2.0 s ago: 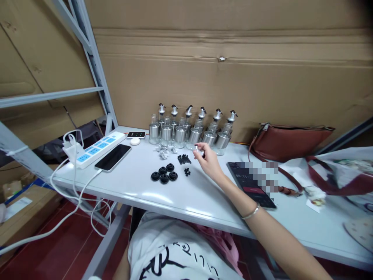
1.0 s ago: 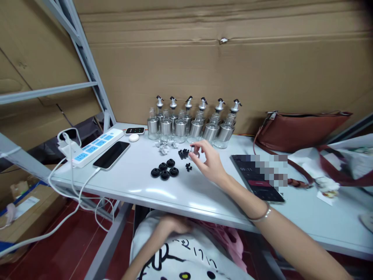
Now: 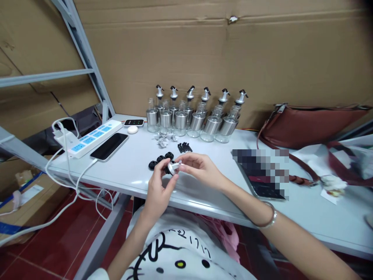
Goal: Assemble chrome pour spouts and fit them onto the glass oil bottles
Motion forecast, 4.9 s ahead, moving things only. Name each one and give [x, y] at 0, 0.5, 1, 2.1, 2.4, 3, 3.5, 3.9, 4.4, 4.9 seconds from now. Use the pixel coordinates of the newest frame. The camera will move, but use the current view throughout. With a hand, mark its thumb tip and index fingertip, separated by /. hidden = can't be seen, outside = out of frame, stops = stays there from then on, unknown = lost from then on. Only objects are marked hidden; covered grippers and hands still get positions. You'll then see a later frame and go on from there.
chrome pour spout: [174, 167] [175, 176] [175, 174] [176, 175] [174, 174] [174, 179] [177, 179] stops
round black rubber stopper: [169, 169] [173, 184] hidden hidden hidden hidden hidden hidden hidden hidden
left hand: [175, 175]/[170, 160] [181, 181]/[178, 176] [177, 177]/[176, 169] [178, 179]/[176, 175] [175, 176]/[171, 174] [179, 179]/[175, 176] [181, 179]/[178, 175] stops
right hand: [178, 167]/[175, 163] [180, 168]/[182, 173] [180, 165]/[183, 173] [184, 172]/[183, 175] [187, 164]/[185, 165] [195, 149]/[194, 156] [191, 155]/[190, 158] [194, 163]/[184, 157] [184, 167]/[182, 160] [189, 163]/[186, 162]

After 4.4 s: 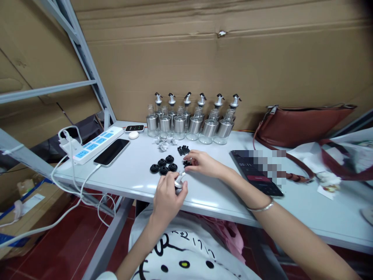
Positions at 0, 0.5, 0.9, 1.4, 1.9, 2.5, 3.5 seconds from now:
chrome pour spout: [180, 180] [179, 181] [173, 174] [188, 160] hidden hidden [162, 137]
left hand: [183, 181]/[180, 177] [183, 181]/[180, 177] [181, 179]/[177, 166] [194, 168]/[187, 155] [188, 150]/[195, 137] [187, 155]/[185, 154] [162, 140]/[164, 133]
right hand: [185, 169]/[182, 162] [189, 165]/[186, 165] [186, 159]/[180, 159] [194, 154]/[191, 161] [196, 144]/[200, 151] [184, 153]/[195, 158] [188, 159]/[176, 158]

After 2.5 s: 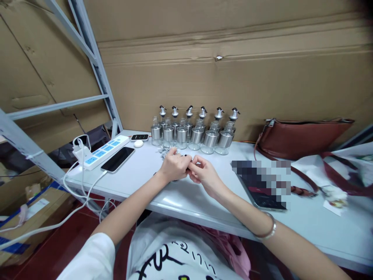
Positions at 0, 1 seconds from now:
left hand: [189, 164]/[187, 163] [166, 149]/[168, 142]
right hand: [186, 162]/[195, 167] [189, 168]/[178, 166]

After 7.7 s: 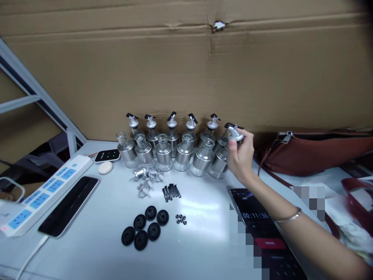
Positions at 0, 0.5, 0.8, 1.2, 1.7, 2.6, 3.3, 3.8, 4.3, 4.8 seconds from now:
chrome pour spout with black stopper: [235, 134] [218, 153] [207, 190] [174, 192] [172, 199] [164, 202] [163, 207] [161, 214] [158, 214] [156, 197]
black spout lever: [234, 126] [211, 144] [202, 174] [174, 179] [172, 185] hidden [171, 202] [172, 209] [169, 210] [182, 180]
right hand: [230, 139]/[232, 131] [214, 159]/[222, 144] [195, 198]/[205, 189] [159, 205]/[179, 198] [166, 219]/[172, 202] [163, 209]/[170, 190] [171, 203]/[167, 198] [171, 210]/[169, 210] [174, 210]/[170, 216] [188, 186]/[186, 187]

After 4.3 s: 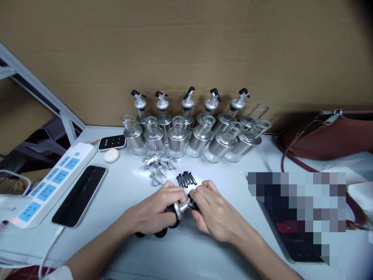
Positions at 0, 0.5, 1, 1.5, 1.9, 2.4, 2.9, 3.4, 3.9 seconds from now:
chrome pour spout with black stopper: [180, 208] [174, 189] [167, 188] [167, 189] [169, 188] [180, 192] [178, 202] [177, 196] [176, 193]
black spout lever: [192, 203] [197, 168] [198, 171] [193, 181] [197, 177] [203, 170] stops
small black spout cap: hidden hidden hidden hidden hidden [190, 186] [192, 202] [195, 191] [198, 187]
left hand: [172, 213]/[172, 211] [168, 194]/[177, 189] [163, 190]/[173, 185] [163, 189]/[173, 184] [165, 188]/[174, 183] [171, 194]/[185, 189] [183, 206]/[182, 202] [178, 194]/[180, 194] [180, 192]/[181, 191]
right hand: [199, 204]/[193, 209] [206, 174]/[202, 175] [201, 180]/[197, 173] [195, 188]/[189, 180] [182, 200]/[177, 184] [193, 192]/[187, 181] [194, 198]/[193, 209] [193, 192]/[196, 197] [198, 189]/[193, 188]

